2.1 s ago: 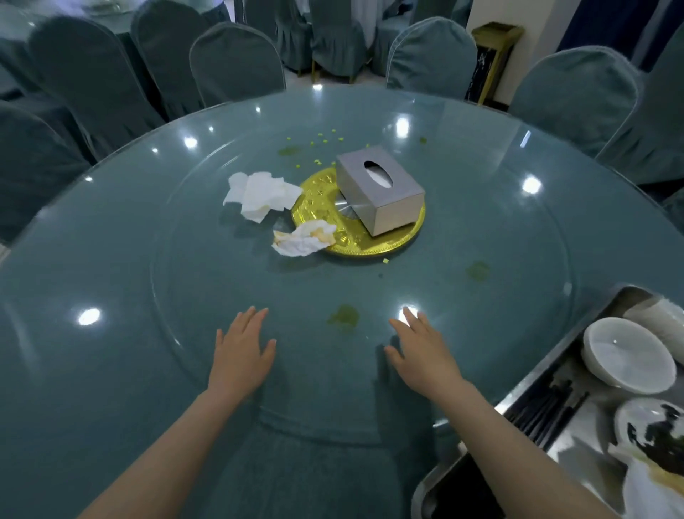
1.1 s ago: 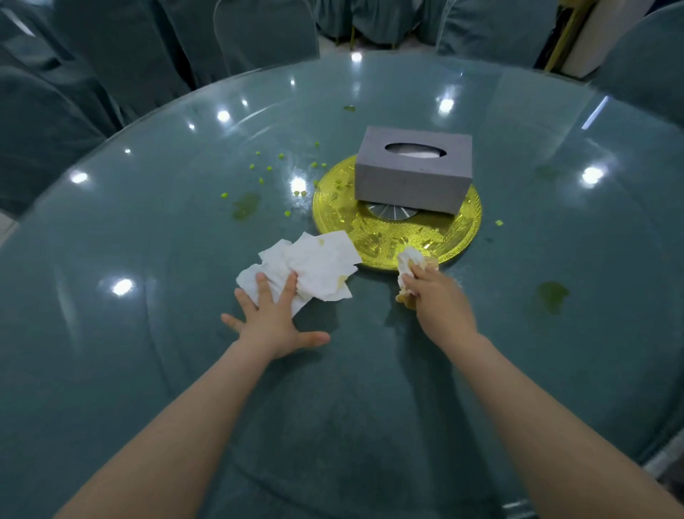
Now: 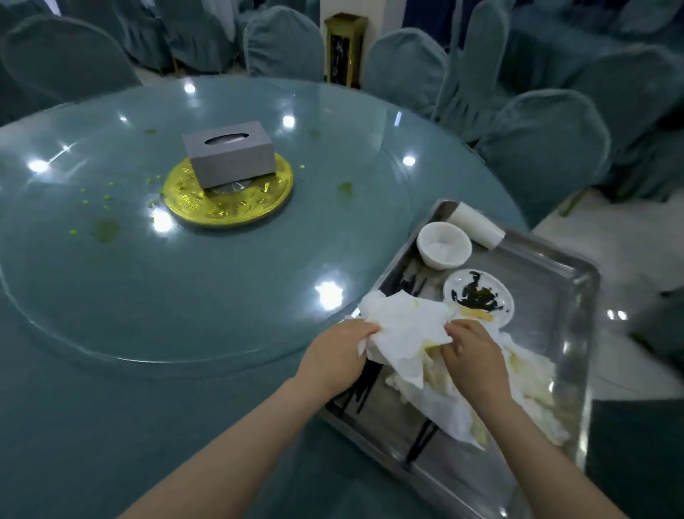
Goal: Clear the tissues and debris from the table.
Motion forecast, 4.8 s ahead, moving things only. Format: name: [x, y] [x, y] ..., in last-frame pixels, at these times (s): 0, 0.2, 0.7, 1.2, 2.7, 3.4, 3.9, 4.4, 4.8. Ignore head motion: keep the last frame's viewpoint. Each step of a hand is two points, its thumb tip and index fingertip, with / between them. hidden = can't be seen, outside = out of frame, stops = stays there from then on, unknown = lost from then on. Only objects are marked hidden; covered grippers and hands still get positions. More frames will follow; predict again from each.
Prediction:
large crumpled white tissue: [404, 330] [427, 366] [408, 380] stops
small crumpled stained tissue: [454, 358] [475, 414] hidden hidden hidden hidden hidden hidden hidden
left hand: [362, 340]/[377, 319] [399, 401]/[406, 357] [319, 339]/[316, 300] [227, 279]/[217, 254] [232, 229]/[192, 218] [238, 238]/[246, 234] [166, 209]/[163, 203] [152, 233]/[153, 235] [190, 238]/[176, 237]
right hand: [449, 347]/[444, 332] [474, 373]/[468, 352] [398, 316]/[394, 294] [303, 250]/[299, 239] [269, 222]/[261, 218] [300, 237]/[294, 234] [259, 214]/[248, 213] [221, 222]/[211, 215] [230, 235]/[214, 230]

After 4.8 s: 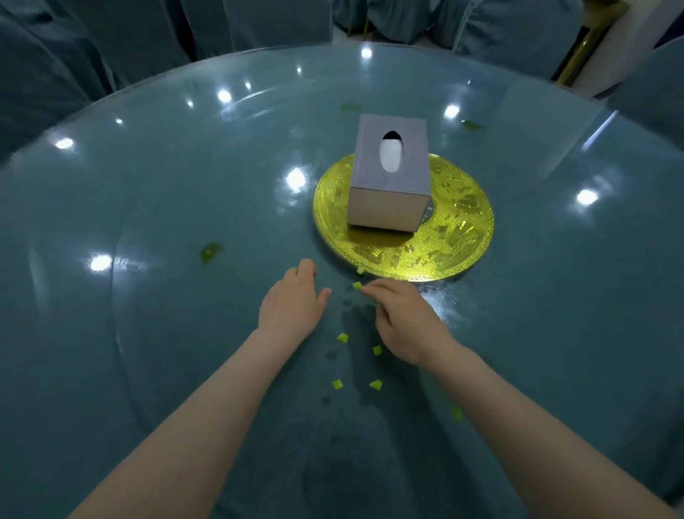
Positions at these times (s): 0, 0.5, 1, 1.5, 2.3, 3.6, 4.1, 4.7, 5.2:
green food scraps: [358, 358] [381, 370] [411, 369] [457, 399] [492, 383] outside stops
left hand: [326, 281]/[309, 271] [322, 305]/[322, 322] [336, 366]/[361, 362] [412, 372]/[416, 380] [438, 410]/[444, 402] outside outside [446, 415]/[450, 388] [430, 435]/[429, 434]
right hand: [380, 304]/[361, 283] [392, 366]/[381, 354] [430, 341]/[420, 309] [522, 398]/[499, 373] [495, 376]/[494, 354] outside outside [533, 396]/[523, 378] [521, 434]/[506, 427]

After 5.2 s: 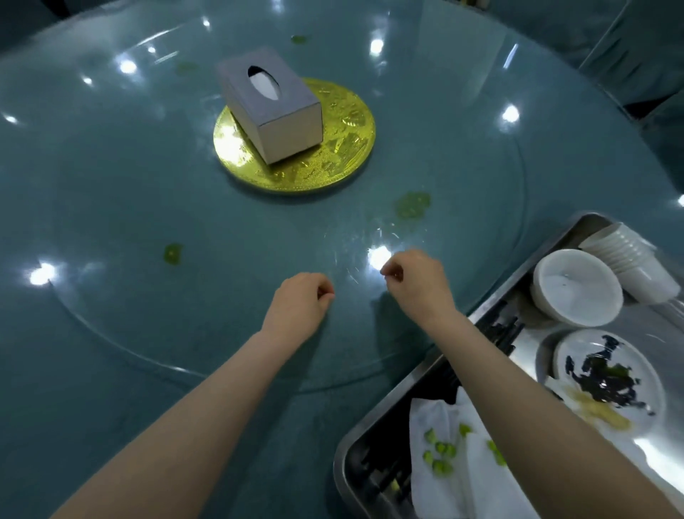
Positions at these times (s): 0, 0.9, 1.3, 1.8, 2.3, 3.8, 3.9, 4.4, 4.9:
gray tissue box: [270, 104] [270, 104] [270, 104] [267, 102] [292, 156] [306, 295] stops
smooth white tissue: hidden hidden hidden hidden hidden [289, 275] [289, 276] [305, 281] [347, 288]
left hand: [327, 291]/[328, 292] [345, 374]/[363, 360] [259, 303]/[240, 257] [261, 305]/[238, 239] [262, 307]/[241, 240] [277, 329]/[248, 258] [279, 328]/[250, 257] [286, 330]/[258, 258] [283, 332]/[256, 258]
right hand: [394, 275]/[384, 274] [446, 370]/[436, 364] [348, 270]/[340, 264] [253, 138]/[263, 96] [279, 210]/[295, 170] [286, 256]/[298, 261] [287, 259]/[300, 262] [325, 264]/[327, 264] [410, 248]/[410, 243]

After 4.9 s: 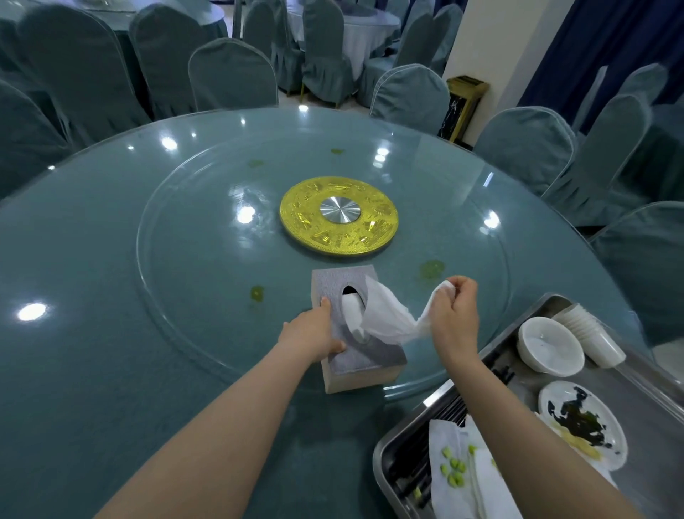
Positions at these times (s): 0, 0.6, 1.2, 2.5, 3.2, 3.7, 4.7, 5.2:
gray tissue box: [355, 327] [331, 324] [303, 319] [267, 313] [259, 312] [257, 311] stops
smooth white tissue: [398, 314] [404, 336] [409, 358] [329, 351] [320, 339] [315, 344] [304, 341] [325, 336]
folded white tissue: [353, 315] [353, 315] [353, 315] [216, 287] [195, 283] [199, 283] [172, 271] [187, 277]
left hand: [342, 346]/[324, 292] [318, 314]/[324, 283] [300, 288]/[305, 289] [279, 342]/[251, 272] [270, 338]/[254, 274] [267, 337]/[251, 273] stops
right hand: [442, 289]/[442, 286] [431, 311]/[419, 307] [434, 313]/[423, 311] [283, 288]/[289, 286] [277, 290]/[283, 290] [273, 275]/[280, 277] [278, 277]/[280, 266] [278, 271]/[276, 273]

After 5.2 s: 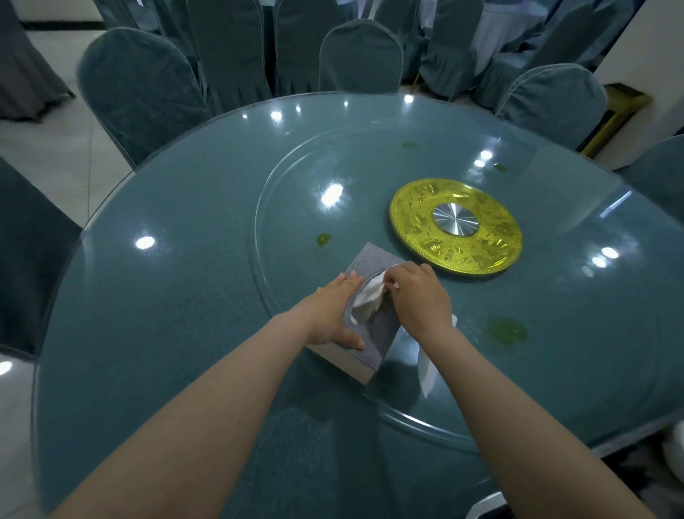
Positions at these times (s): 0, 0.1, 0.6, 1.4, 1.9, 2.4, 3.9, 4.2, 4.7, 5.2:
smooth white tissue: [430, 364] [421, 362] [420, 372] [427, 349] [424, 345] [437, 345] [587, 390] [593, 375] [581, 368] [676, 355]
folded white tissue: [370, 297] [370, 297] [381, 284] [391, 289] [391, 289] [413, 278] [451, 317] [513, 297] [516, 328] [538, 369]
left hand: [365, 346]/[361, 271] [366, 345]/[361, 271] [363, 343]/[359, 270] [378, 319]/[374, 289] [378, 321]/[371, 303] [380, 317]/[371, 287] [446, 323]/[462, 327] [505, 315]/[515, 288] [516, 349]/[527, 326] [530, 385]/[549, 368]
right hand: [392, 279]/[389, 279] [394, 275]/[389, 275] [385, 293]/[385, 290] [423, 286]/[425, 286] [416, 271]/[422, 274] [456, 266]/[458, 269] [657, 412]/[638, 382] [654, 391]/[642, 367] [642, 387]/[623, 363] outside

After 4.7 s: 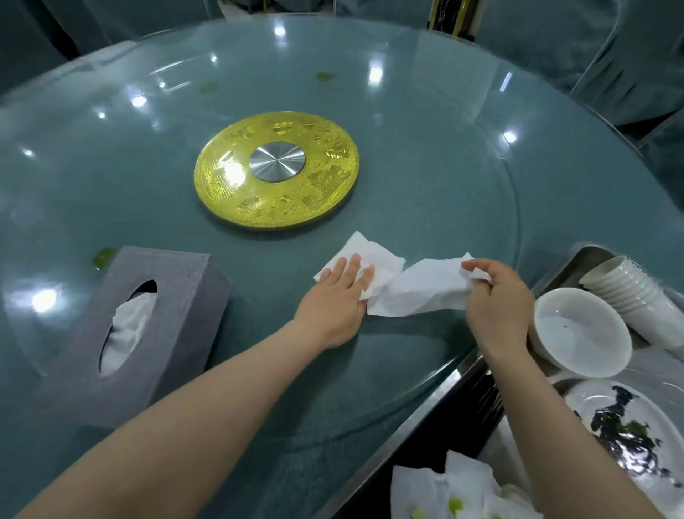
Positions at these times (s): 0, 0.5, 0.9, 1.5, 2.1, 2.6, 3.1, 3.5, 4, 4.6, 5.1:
glass turntable with gold center: [277, 165] [277, 165] [277, 165] [277, 165] [269, 167] [268, 166] stops
smooth white tissue: [427, 287] [498, 239] [411, 250] [315, 272] [343, 344] [311, 362] [275, 291] [171, 321] [254, 307] [299, 326] [452, 399]
folded white tissue: [363, 265] [390, 306] [290, 279] [257, 279] [169, 364] outside outside [37, 340] [137, 303] [171, 339] [206, 376]
left hand: [360, 293]/[369, 260] [375, 331]/[395, 301] [281, 310]/[290, 271] [255, 303]/[266, 275] [140, 363]/[148, 392] outside outside [5, 353]/[48, 334] [116, 330]/[125, 298] [155, 366]/[171, 329] [173, 403]/[196, 360]
right hand: [486, 283]/[464, 263] [530, 274]/[539, 224] [394, 286]/[388, 280] [297, 322]/[300, 282] [336, 399]/[324, 371] [333, 424]/[294, 389] [317, 330]/[283, 295] [210, 334]/[200, 325] [243, 346]/[254, 299] [329, 368]/[299, 329] [500, 475]/[484, 415]

